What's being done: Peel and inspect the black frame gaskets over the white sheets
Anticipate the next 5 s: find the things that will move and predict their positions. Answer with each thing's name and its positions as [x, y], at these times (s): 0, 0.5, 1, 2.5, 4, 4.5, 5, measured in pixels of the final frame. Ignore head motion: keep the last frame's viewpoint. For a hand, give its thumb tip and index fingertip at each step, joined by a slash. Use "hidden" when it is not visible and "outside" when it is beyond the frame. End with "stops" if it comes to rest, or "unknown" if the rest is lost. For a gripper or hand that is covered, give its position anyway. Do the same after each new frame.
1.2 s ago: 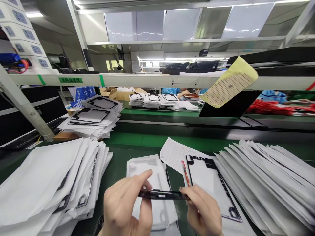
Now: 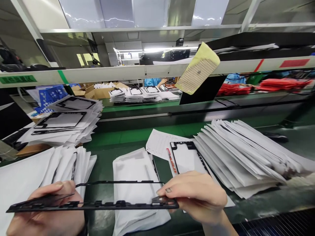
black rectangular frame gasket: [97, 196] [97, 203] [112, 188] [142, 167] [103, 185] [106, 194] [108, 177]
right hand: [171, 210]/[164, 199] [168, 228]/[162, 210] [162, 182]/[149, 189] [183, 156]/[167, 146] unknown

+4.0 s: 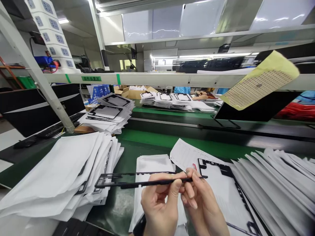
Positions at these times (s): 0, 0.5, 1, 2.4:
black rectangular frame gasket: [149, 180] [143, 188] [150, 174] [172, 175]
left hand: [185, 176]/[177, 178] [187, 179]/[187, 172] [138, 165]/[133, 179] [124, 179]/[147, 154]

